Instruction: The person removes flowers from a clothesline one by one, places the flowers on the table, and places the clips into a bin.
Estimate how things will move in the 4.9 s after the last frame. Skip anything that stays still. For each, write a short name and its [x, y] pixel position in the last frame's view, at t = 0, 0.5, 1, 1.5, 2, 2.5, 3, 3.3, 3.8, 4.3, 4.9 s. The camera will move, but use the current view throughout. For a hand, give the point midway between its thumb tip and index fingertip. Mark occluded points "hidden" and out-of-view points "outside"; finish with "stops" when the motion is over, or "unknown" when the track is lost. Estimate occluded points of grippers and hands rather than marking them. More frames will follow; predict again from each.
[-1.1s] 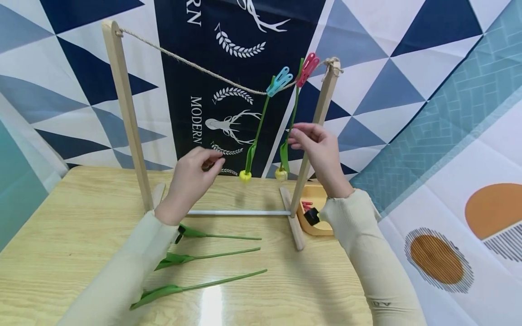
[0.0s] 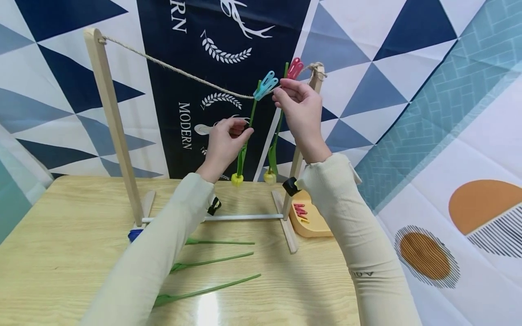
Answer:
bright yellow tulip: [247, 138] [248, 138] [245, 135] [235, 136] [220, 148] [206, 209] [203, 287] [203, 305] [201, 316] [196, 319] [197, 320]
light blue clip: [266, 85] [266, 87] [267, 90] [267, 93] [272, 92] [290, 112] [307, 139] [314, 151] [320, 179] [317, 194] [314, 201]
left hand: [258, 126] [260, 127] [258, 127] [249, 129] [234, 147] [234, 208] [236, 285] [237, 308] [238, 323] [237, 325] outside
right hand: [286, 84] [284, 84] [278, 82] [279, 84] [289, 82] [308, 104] [324, 133] [331, 148] [334, 175] [330, 191] [330, 198]

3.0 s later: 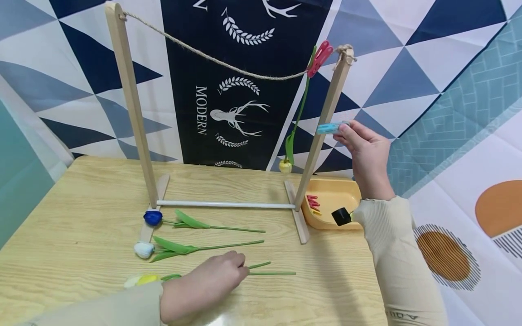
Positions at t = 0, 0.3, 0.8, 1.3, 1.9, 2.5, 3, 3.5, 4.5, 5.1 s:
bright yellow tulip: [216, 274] [216, 291] [213, 301] [209, 303] [209, 303] [208, 302] [206, 301] [206, 296] [229, 305] [229, 305]
light blue clip: [330, 129] [337, 143] [339, 172] [334, 188] [330, 195] [326, 200] stops
left hand: [249, 274] [249, 297] [248, 311] [248, 313] [251, 315] [249, 318] [248, 317] [244, 314] [236, 246] [244, 167]
right hand: [348, 123] [354, 140] [354, 169] [348, 186] [346, 192] [339, 199] [340, 202] [345, 193] [348, 153] [354, 120]

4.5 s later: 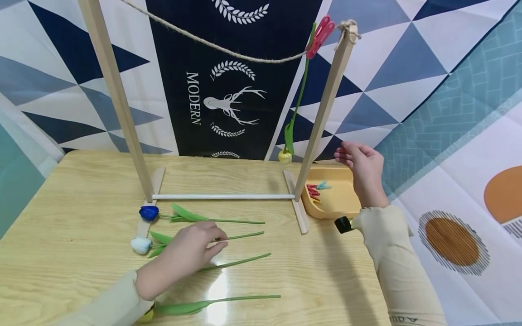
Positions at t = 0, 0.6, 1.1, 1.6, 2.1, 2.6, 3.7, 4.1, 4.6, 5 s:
pale yellow tulip: [299, 101] [299, 101] [299, 101] [299, 101] [300, 100] [301, 102] [271, 105] [247, 136] [221, 190] [208, 235]
large red clip: [320, 37] [320, 37] [320, 37] [320, 37] [318, 38] [316, 39] [328, 32] [351, 37] [356, 108] [345, 153]
left hand: [235, 242] [240, 160] [278, 114] [302, 100] [310, 101] [312, 101] [283, 105] [265, 136] [244, 191] [232, 234]
right hand: [350, 141] [358, 105] [358, 33] [351, 7] [342, 12] [337, 18] [352, 14] [380, 27] [377, 103] [361, 149]

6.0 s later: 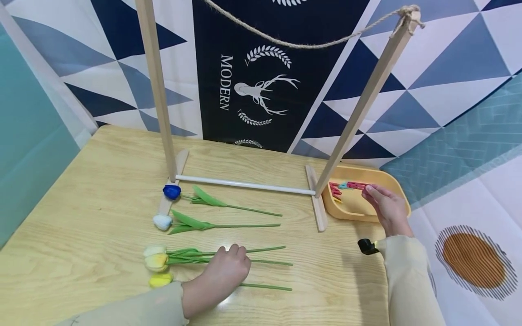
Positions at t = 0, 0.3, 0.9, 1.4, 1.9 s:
large red clip: [358, 186] [357, 189] [352, 193] [350, 197] hidden
right hand: [376, 185] [373, 187] [367, 191] [362, 197] unknown

